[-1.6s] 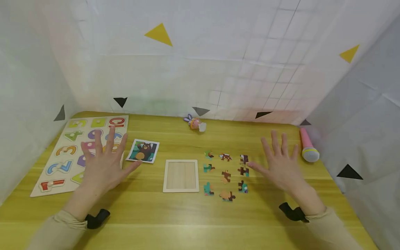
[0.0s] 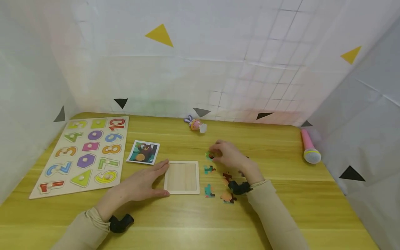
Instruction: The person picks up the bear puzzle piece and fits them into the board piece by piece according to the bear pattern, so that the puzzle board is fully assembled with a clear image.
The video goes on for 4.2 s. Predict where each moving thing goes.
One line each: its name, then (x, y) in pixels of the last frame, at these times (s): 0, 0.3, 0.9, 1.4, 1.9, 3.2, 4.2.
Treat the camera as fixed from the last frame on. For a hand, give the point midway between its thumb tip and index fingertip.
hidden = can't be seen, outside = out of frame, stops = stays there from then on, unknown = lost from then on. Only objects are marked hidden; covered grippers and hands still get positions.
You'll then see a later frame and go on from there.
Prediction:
green and brown jigsaw piece: (209, 156) (209, 156) (209, 156) (210, 155) (209, 155) (186, 165) (177, 171)
right hand: (214, 156) (215, 156) (215, 159) (216, 158) (216, 157) (193, 166) (183, 170)

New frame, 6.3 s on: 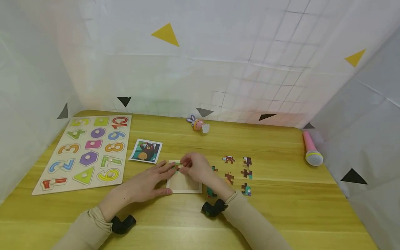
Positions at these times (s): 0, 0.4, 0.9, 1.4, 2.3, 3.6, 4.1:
right hand: (184, 167) (183, 166) (183, 166) (183, 166) (221, 158) (235, 160) (235, 164)

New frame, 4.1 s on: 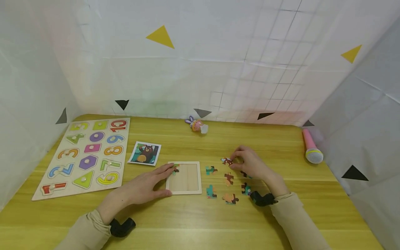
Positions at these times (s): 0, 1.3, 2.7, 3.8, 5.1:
brown and white bear-face jigsaw piece: (227, 161) (228, 161) (227, 158) (198, 160) (182, 167)
right hand: (234, 164) (236, 164) (234, 160) (206, 161) (190, 168)

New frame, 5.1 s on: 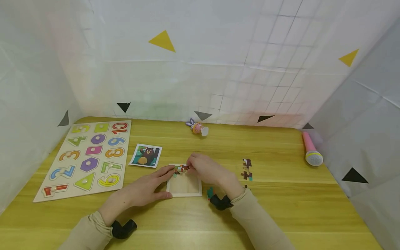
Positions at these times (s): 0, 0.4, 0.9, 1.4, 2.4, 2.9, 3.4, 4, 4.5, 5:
right hand: (191, 170) (191, 171) (191, 170) (190, 171) (189, 170) (191, 171) (190, 171) (191, 170) (204, 170) (229, 164)

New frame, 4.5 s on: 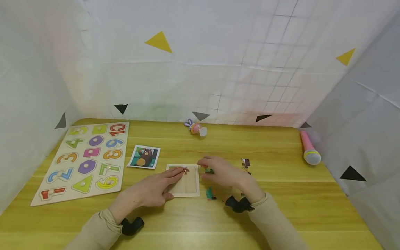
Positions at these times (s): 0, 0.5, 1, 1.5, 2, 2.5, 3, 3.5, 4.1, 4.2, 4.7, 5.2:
dark purple and white jigsaw piece: (246, 162) (246, 163) (246, 163) (246, 163) (246, 163) (246, 163) (246, 163) (245, 161) (242, 161) (240, 161) (222, 164) (210, 165)
right hand: (203, 171) (227, 164) (250, 161) (252, 161) (251, 162) (252, 163) (253, 163) (252, 162) (248, 162) (246, 162) (228, 165) (215, 167)

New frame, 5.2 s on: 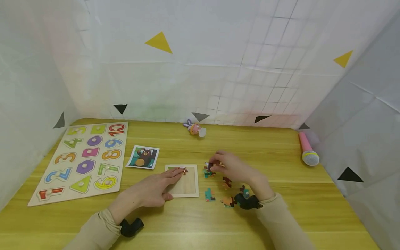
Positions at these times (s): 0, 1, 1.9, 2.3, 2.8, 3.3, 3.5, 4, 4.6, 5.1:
dark purple and white jigsaw piece: (209, 166) (191, 170) stops
left hand: (182, 184) (182, 184) (191, 187) (191, 187) (191, 187) (191, 186) (191, 186) (190, 186) (190, 187) (180, 185)
right hand: (214, 168) (196, 171) (194, 173) stops

